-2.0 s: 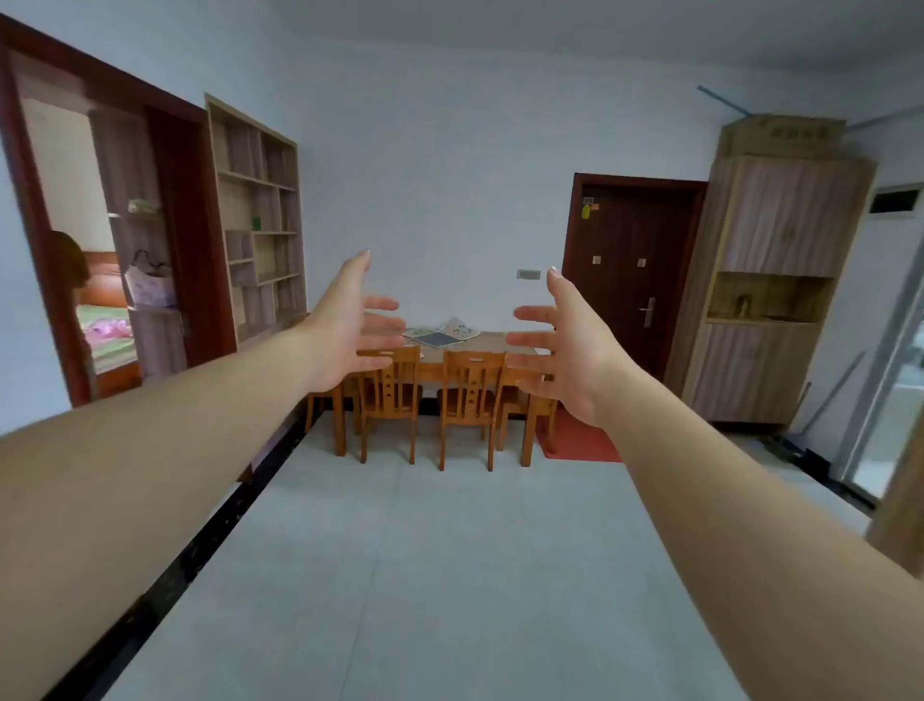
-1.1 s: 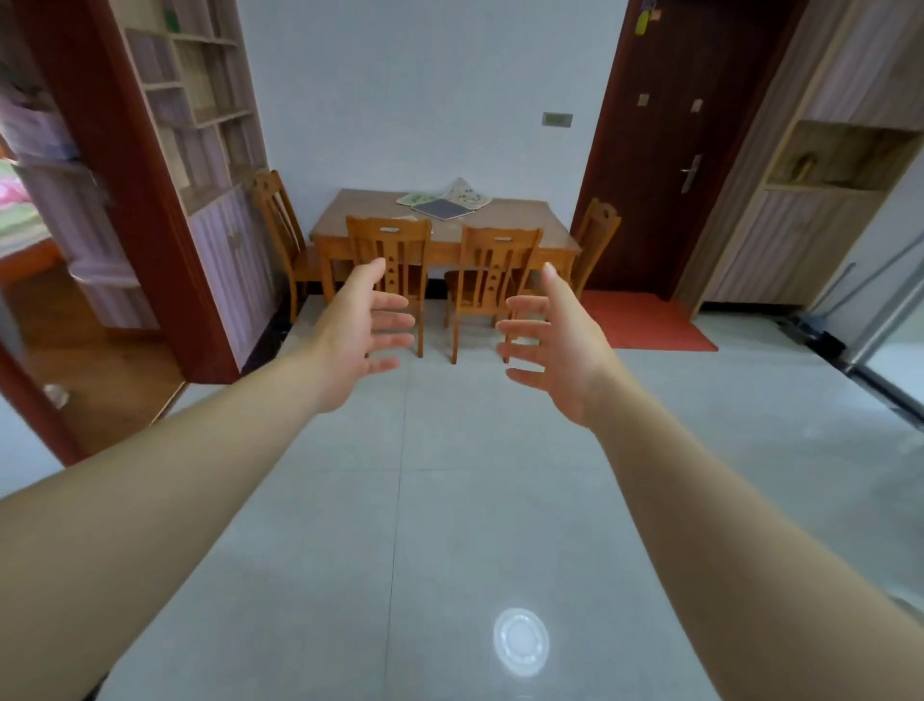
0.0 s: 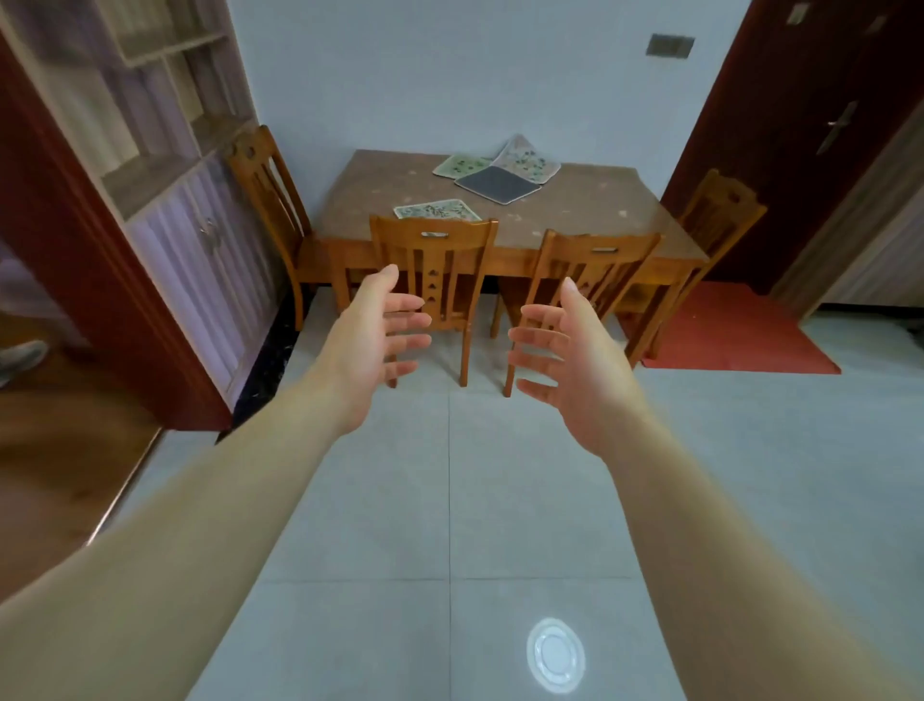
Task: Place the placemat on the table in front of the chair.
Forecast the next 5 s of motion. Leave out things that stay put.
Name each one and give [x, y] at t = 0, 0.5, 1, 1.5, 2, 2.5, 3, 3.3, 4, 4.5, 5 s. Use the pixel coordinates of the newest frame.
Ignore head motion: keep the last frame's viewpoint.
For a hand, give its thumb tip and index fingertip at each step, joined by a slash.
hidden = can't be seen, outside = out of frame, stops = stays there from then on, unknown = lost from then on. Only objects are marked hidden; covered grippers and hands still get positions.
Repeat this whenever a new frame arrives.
left hand: [390, 268]/[425, 300] [409, 184]/[429, 211] [427, 151]/[442, 176] [399, 138]/[414, 157] [414, 133]/[426, 149] [410, 132]/[420, 146] [424, 157]/[429, 170] [430, 178]/[430, 187] [432, 183]/[430, 197] [420, 198]/[421, 201] [408, 212]/[406, 213]
right hand: [562, 284]/[519, 313] [517, 191]/[490, 213] [506, 161]/[486, 177] [458, 136]/[443, 151] [469, 133]/[456, 146] [459, 134]/[448, 145] [465, 167]/[454, 176] [471, 197]/[464, 204] [484, 226]/[473, 232] [476, 227]/[477, 229] [475, 192]/[472, 191]

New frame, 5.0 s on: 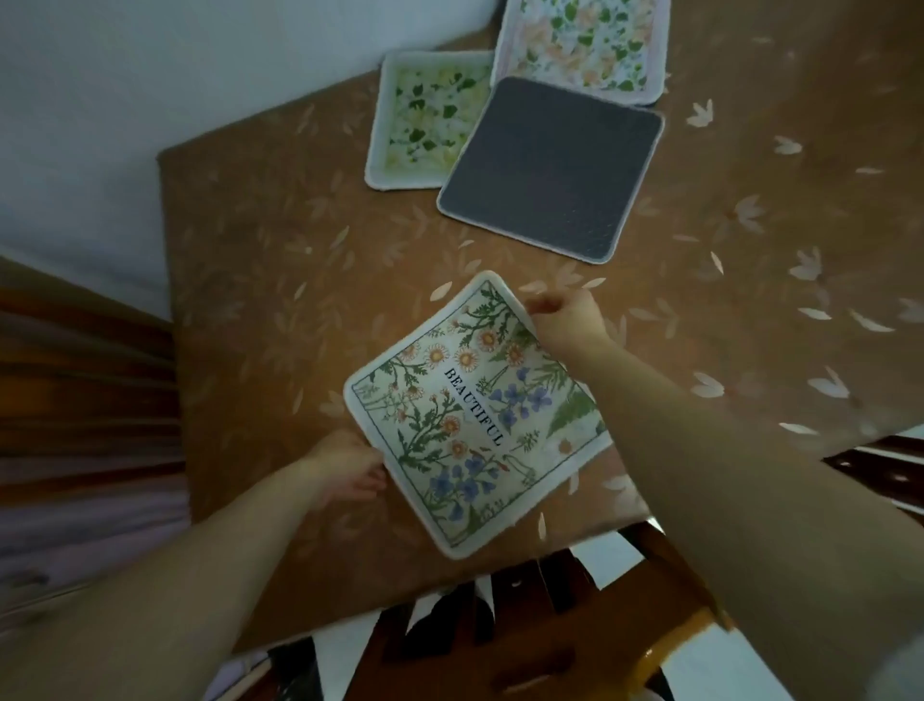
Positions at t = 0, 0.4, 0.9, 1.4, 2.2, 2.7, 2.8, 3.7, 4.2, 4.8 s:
blue and orange wildflower placemat: [474, 409] [470, 403] [473, 413] [467, 421] [468, 428] stops
left hand: [388, 459]/[384, 460] [422, 332]/[418, 328] [410, 326]/[408, 325] [366, 383]/[365, 386] [324, 389]/[364, 414] [325, 396]/[368, 418] [326, 397]/[370, 420] [333, 359]/[369, 382] [338, 367]/[376, 398] [435, 332]/[467, 363]
right hand: [544, 319]/[526, 306] [600, 363]/[585, 355] [601, 389]/[593, 387] [574, 333]/[572, 329] [565, 339]/[546, 364] [562, 341]/[543, 367] [560, 341]/[543, 366] [554, 332]/[540, 350] [503, 357]/[481, 379] [596, 312]/[572, 329]

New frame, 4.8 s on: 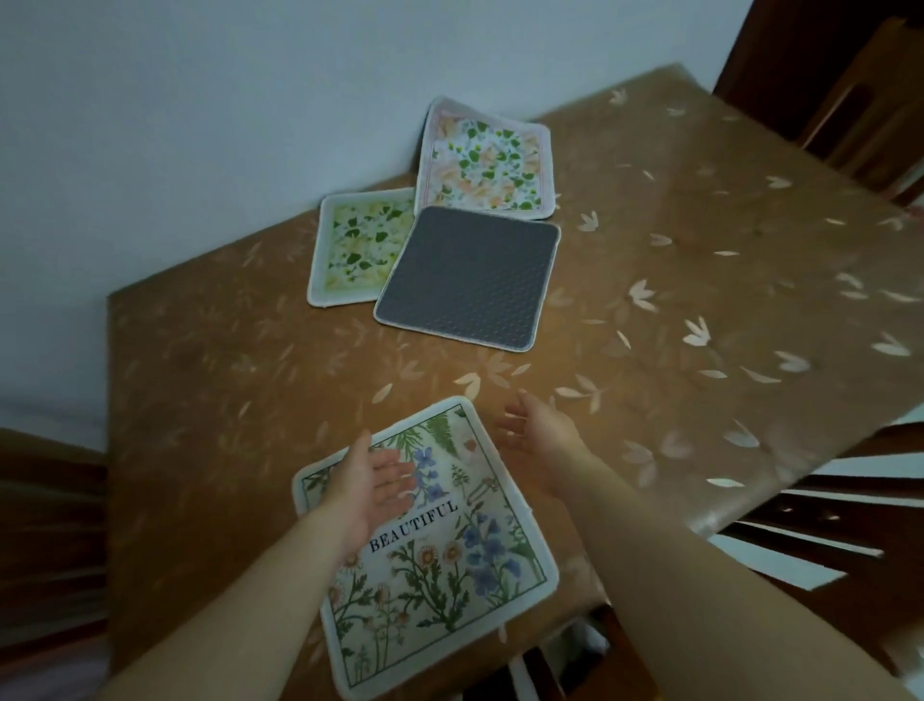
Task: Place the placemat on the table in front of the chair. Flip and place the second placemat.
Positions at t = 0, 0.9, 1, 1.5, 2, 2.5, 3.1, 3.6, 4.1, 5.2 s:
white rose placemat with gray backing: [469, 276] [469, 276] [469, 276] [470, 269] [469, 268] [472, 279] [528, 305] [668, 297] [685, 312] [755, 300]
left hand: [370, 434]/[407, 460] [471, 329]/[497, 349] [469, 327]/[498, 347] [499, 342]/[491, 330] [513, 339]/[513, 335] [500, 354]/[504, 347] [550, 365]/[551, 357] [714, 326]/[727, 320] [711, 286]/[720, 276] [705, 270]/[700, 264]
right hand: [517, 396]/[499, 415] [566, 316]/[545, 334] [563, 314]/[541, 331] [553, 313]/[533, 324] [558, 315]/[534, 327] [545, 341]/[530, 320] [586, 351]/[578, 350] [763, 311]/[752, 316] [845, 296]/[827, 306] [918, 144]/[881, 170]

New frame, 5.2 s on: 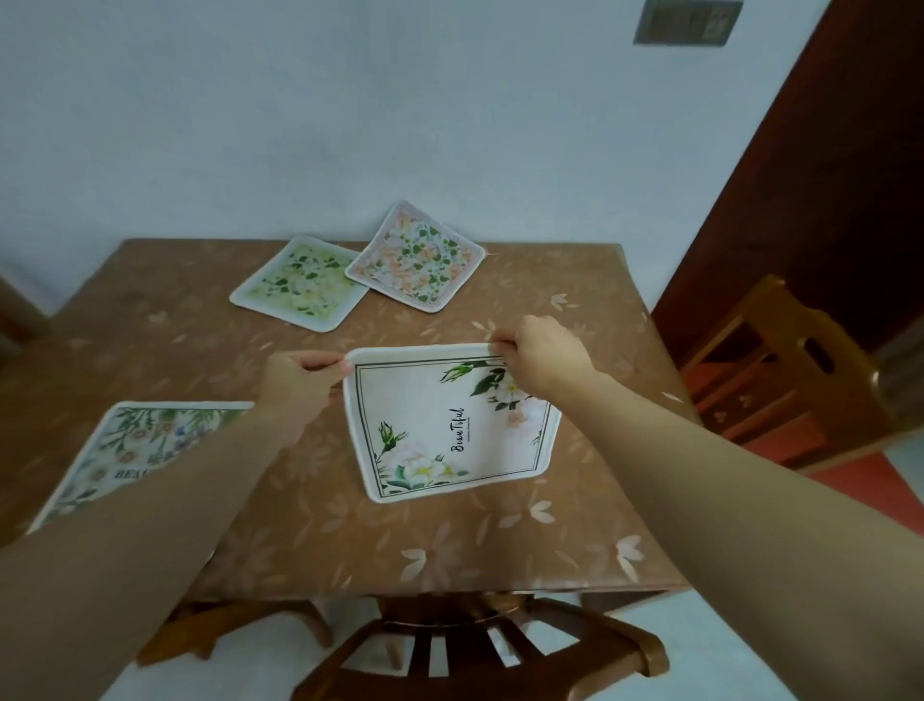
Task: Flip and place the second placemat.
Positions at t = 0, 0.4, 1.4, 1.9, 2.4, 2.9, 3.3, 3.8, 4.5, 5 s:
white rose placemat with gray backing: [452, 421] [421, 401] [329, 384] [368, 359] [436, 390] [451, 389] [433, 395] [439, 447] [444, 466] [449, 470]
left hand: [349, 363]/[347, 358] [344, 335]/[345, 325] [339, 310]/[346, 295] [416, 308]/[424, 289] [408, 374]/[406, 374] [415, 362]/[420, 354] [407, 355]/[407, 348] [402, 389]/[397, 397] [409, 403]/[404, 412] [413, 404]/[412, 403]
right hand: [505, 339]/[494, 350] [480, 350]/[474, 356] [410, 292]/[411, 290] [440, 296]/[433, 292] [494, 351]/[470, 348] [525, 361]/[509, 354] [473, 350]/[469, 357] [486, 389]/[483, 394] [470, 395]/[475, 395] [467, 407]/[466, 392]

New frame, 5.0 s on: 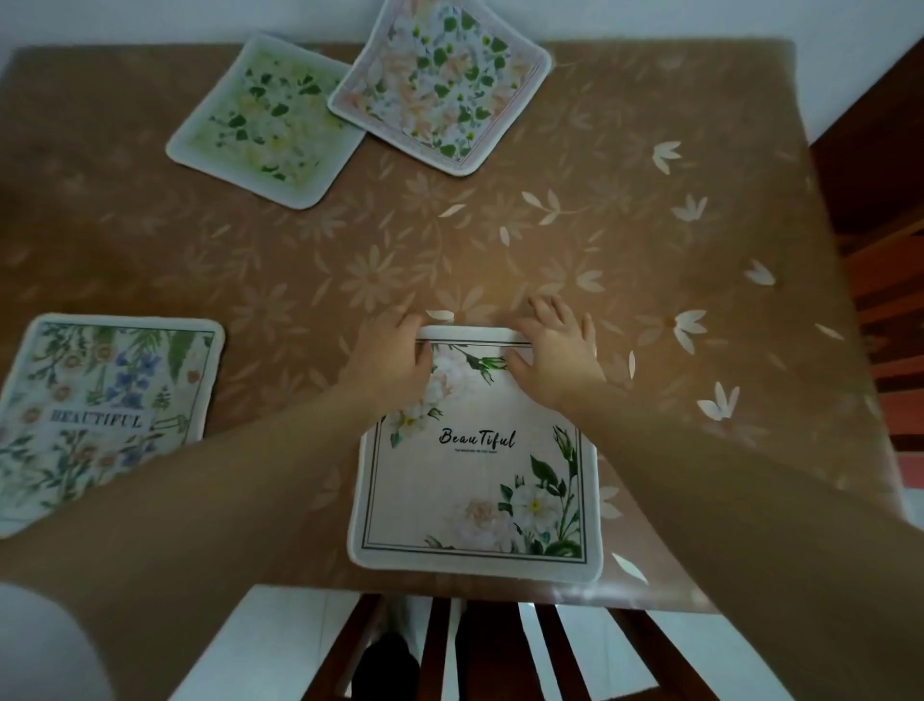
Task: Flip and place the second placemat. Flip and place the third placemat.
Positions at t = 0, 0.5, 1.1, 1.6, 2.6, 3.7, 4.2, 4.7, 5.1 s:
white rose placemat with gray backing: [476, 448] [476, 450] [476, 449] [476, 448] [509, 444] [482, 451] stops
left hand: [426, 342]/[425, 336] [449, 367]/[425, 318] [451, 379]/[425, 324] [443, 430]/[415, 373] [373, 372]/[404, 410] [539, 349]/[546, 397] [699, 372]/[712, 396] [648, 282]/[593, 293] [568, 249]/[505, 209]
right hand: [508, 346]/[506, 319] [485, 388]/[515, 324] [483, 407]/[515, 327] [499, 436]/[531, 359] [654, 398]/[614, 437] [769, 356]/[717, 388] [909, 334]/[855, 360] [762, 234]/[731, 201] [600, 206]/[575, 171]

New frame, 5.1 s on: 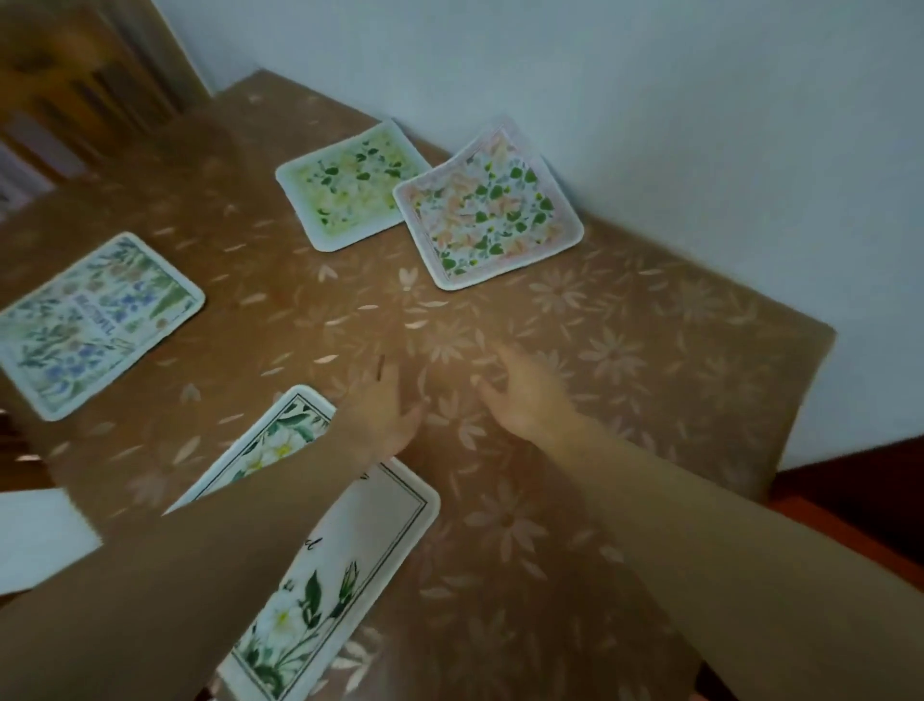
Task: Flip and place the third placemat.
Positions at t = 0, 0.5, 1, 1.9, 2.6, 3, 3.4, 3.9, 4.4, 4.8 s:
pink floral placemat: [488, 208] [494, 207] [496, 208] [490, 245] [491, 315] [447, 292] [499, 343] [529, 426] [456, 358] [577, 447]
left hand: [426, 395]/[399, 334] [454, 339]/[413, 293] [453, 342]/[412, 297] [458, 339]/[436, 304] [430, 360]/[443, 349] [390, 247]/[400, 253] [406, 163]/[435, 186] [458, 210]/[453, 254] [575, 218]/[477, 231] unknown
right hand: [475, 376]/[487, 337] [462, 293]/[470, 261] [442, 285]/[454, 262] [465, 318]/[465, 317] [496, 389]/[493, 367] [469, 302]/[470, 296] [491, 233]/[482, 247] [513, 326]/[524, 375] [737, 326]/[719, 191] outside

